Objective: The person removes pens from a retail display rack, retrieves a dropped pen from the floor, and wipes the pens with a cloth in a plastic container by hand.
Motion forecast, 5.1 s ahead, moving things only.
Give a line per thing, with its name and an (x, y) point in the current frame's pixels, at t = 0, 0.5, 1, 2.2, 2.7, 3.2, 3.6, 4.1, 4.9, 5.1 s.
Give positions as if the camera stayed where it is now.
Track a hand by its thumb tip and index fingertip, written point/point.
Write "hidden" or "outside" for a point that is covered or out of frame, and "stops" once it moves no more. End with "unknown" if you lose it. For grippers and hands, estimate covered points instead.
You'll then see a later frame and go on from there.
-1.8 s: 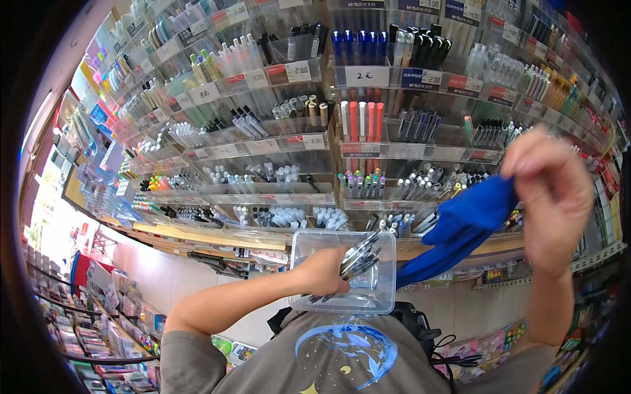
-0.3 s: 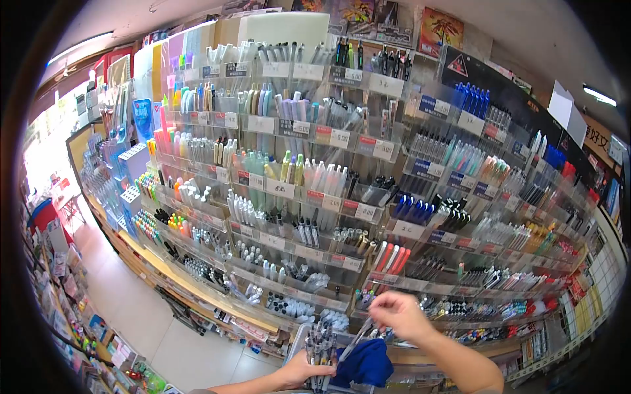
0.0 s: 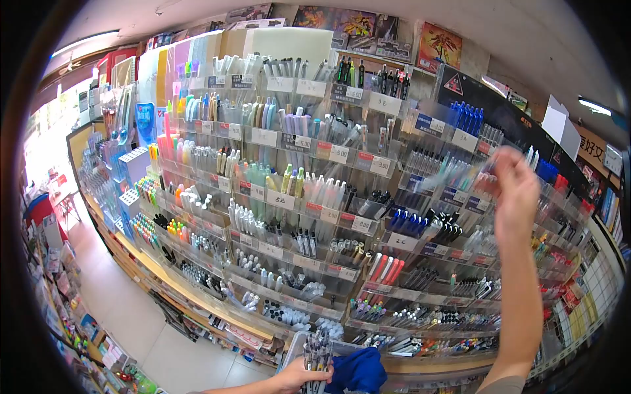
clear gray gel pen: (456, 174) (436, 91) (426, 100) hidden hidden hidden hidden hidden hidden hidden
clear gray gel pen: hidden hidden hidden (341, 345) (476, 80) (427, 100) (428, 99) hidden hidden hidden
clear gray gel pen: hidden hidden hidden hidden hidden hidden hidden (322, 344) (478, 92) (460, 90)
left hand: (330, 374)/(332, 365) (327, 374)/(330, 367) (328, 373)/(330, 366) (324, 376)/(329, 363) (324, 377)/(328, 364) (322, 374)/(329, 371) (322, 375)/(329, 371) (325, 377)/(331, 372) (324, 374)/(327, 378) (322, 373)/(325, 377)
right hand: (503, 154)/(495, 152) (444, 68)/(441, 66) (425, 86)/(426, 87) (354, 316)/(353, 317) (504, 58)/(504, 62) (428, 74)/(432, 79) (431, 74)/(434, 81) (330, 341)/(328, 330) (511, 78)/(507, 82) (474, 66)/(474, 71)

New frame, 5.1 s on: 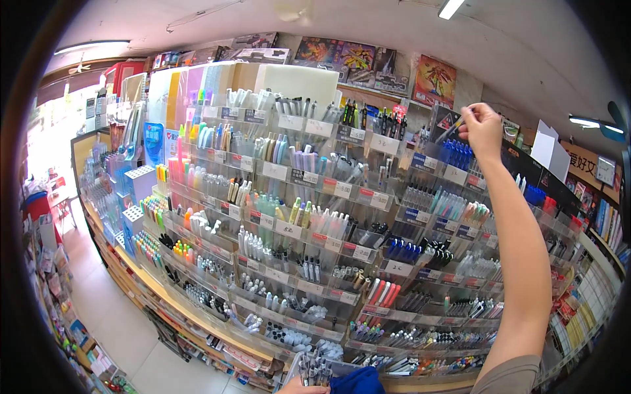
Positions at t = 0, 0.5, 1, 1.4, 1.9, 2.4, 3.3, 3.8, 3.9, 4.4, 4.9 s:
bunch of clear gray pens: (314, 371) (316, 370) (311, 376) (315, 376) (314, 376) (311, 370) (324, 382) (337, 365) (337, 361) (332, 376) (326, 370)
clear gray gel pen: (451, 130) (426, 138) hidden hidden hidden hidden hidden hidden hidden hidden hidden
clear gray gel pen: hidden hidden hidden (334, 374) (467, 130) (429, 140) hidden hidden hidden hidden hidden
left hand: (324, 389)/(327, 392) (325, 387)/(328, 393) (325, 389)/(328, 382) (329, 388)/(332, 384) (327, 388)/(329, 384) (324, 385)/(326, 391) outside (321, 369)/(329, 362) (310, 358)/(324, 357) (324, 384)/(335, 386) (334, 391)/(337, 390)
right hand: (464, 108)/(464, 112) (431, 123)/(434, 131) (345, 323)/(359, 328) (341, 355)/(345, 359) (497, 112)/(494, 120) (434, 123)/(441, 129) (317, 390)/(310, 379) (324, 365)/(322, 360) (324, 361)/(325, 357) (323, 367)/(318, 364) (329, 373)/(329, 366)

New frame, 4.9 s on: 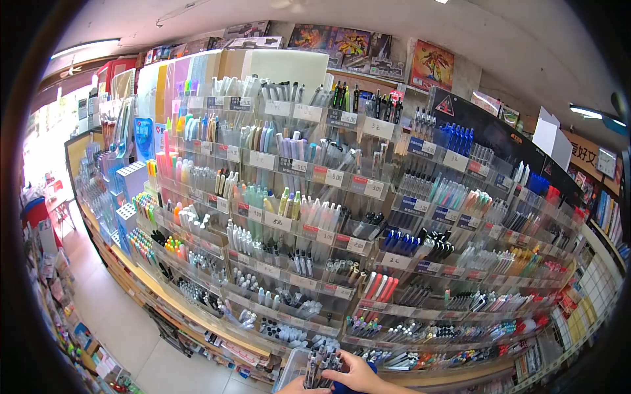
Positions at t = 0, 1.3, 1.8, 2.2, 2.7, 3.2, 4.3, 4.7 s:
bunch of clear gray pens: (321, 368) (312, 362) (313, 365) (311, 366) (307, 363) (318, 353) (335, 362) (355, 338)
left hand: (330, 391)/(333, 389) (324, 383)/(327, 393) (326, 383)/outside (325, 385)/(327, 392) (322, 390)/(323, 393) (333, 377)/(330, 375) (340, 380)/(334, 365) (354, 362)/(339, 332)
right hand: (324, 372)/(325, 363) (442, 100)/(448, 108) (437, 114)/(440, 121) (406, 109)/(409, 108) (405, 108)/(412, 106) (318, 370)/(312, 342) (314, 370)/(322, 351) (341, 341)/(348, 329)

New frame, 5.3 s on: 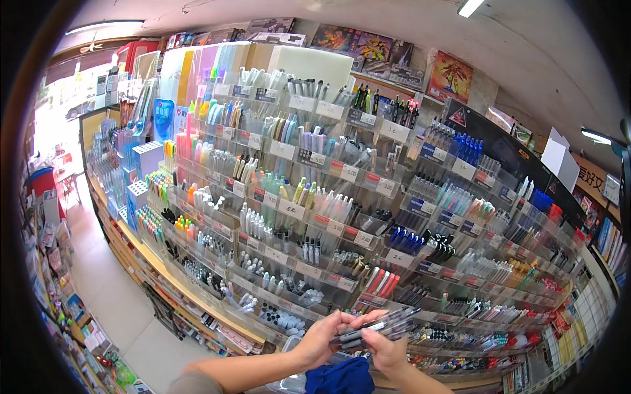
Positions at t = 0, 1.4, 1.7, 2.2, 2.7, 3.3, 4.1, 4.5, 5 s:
bunch of clear gray pens: (375, 328) (481, 98) (463, 101) (451, 103) (452, 108) (449, 110) (449, 114) (444, 122) (440, 127)
left hand: (341, 314)/(355, 320) (445, 94)/(446, 123) (444, 95)/(437, 118) (444, 86)/(448, 114) (446, 88)/(450, 126) (443, 88)/(449, 125) (446, 89)/(447, 126) stops
right hand: (364, 330)/(367, 319) (473, 90)/(474, 91) (453, 98)/(456, 105) (440, 105)/(449, 113) (439, 109)/(445, 113) (436, 111)/(444, 112) (445, 103)/(453, 111) (449, 103)/(448, 105) (442, 113)/(441, 110)

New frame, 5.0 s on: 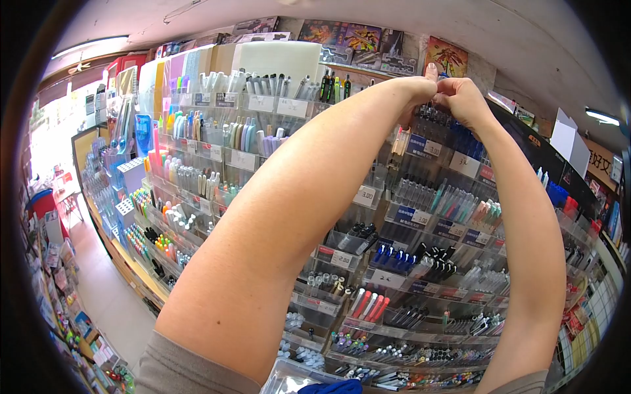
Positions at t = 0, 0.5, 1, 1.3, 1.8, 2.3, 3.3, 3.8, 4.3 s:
left hand: (435, 71)/(438, 111) (438, 101)/(437, 113) (438, 88)/(441, 107) (440, 89)/(434, 109) (446, 85)/(434, 108) (373, 77)/(377, 103) (245, 389)/(244, 381) (239, 381)/(237, 377) (237, 383)/(236, 379)
right hand: (432, 97)/(431, 93) (444, 90)/(437, 90) (451, 106)/(444, 107) (462, 107)/(455, 107) (492, 110)/(485, 111) (484, 123)/(483, 126) (377, 77)/(383, 75) (362, 88)/(373, 91) (376, 68)/(383, 69)

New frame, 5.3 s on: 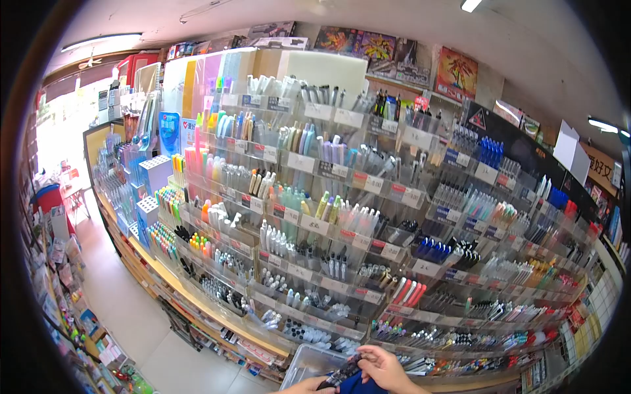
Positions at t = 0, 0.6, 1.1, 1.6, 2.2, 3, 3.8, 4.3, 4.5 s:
blue cloth: (361, 385) (359, 387) (357, 387) (327, 372) (332, 359) (334, 350) (327, 369) (318, 381) (321, 381)
bunch of black pens: (343, 372) (332, 362) (322, 360) (329, 346) (344, 353) (335, 373) (336, 352) (314, 354) (315, 355)
left hand: (338, 388)/outside (333, 381)/(336, 381) (327, 375)/(333, 378) (330, 382)/(335, 378) (341, 382)/(338, 390) (333, 383)/(339, 390) (312, 387)/(316, 387) (330, 354)/(328, 353) (323, 344)/(321, 346)
right hand: (361, 360)/(359, 349) (381, 376)/(385, 374) (377, 378)/(384, 375) (335, 375)/(338, 362) (337, 358)/(340, 348) (357, 344)/(352, 333) (329, 374)/(330, 361) (320, 383)/(320, 371) (324, 385)/(322, 373)

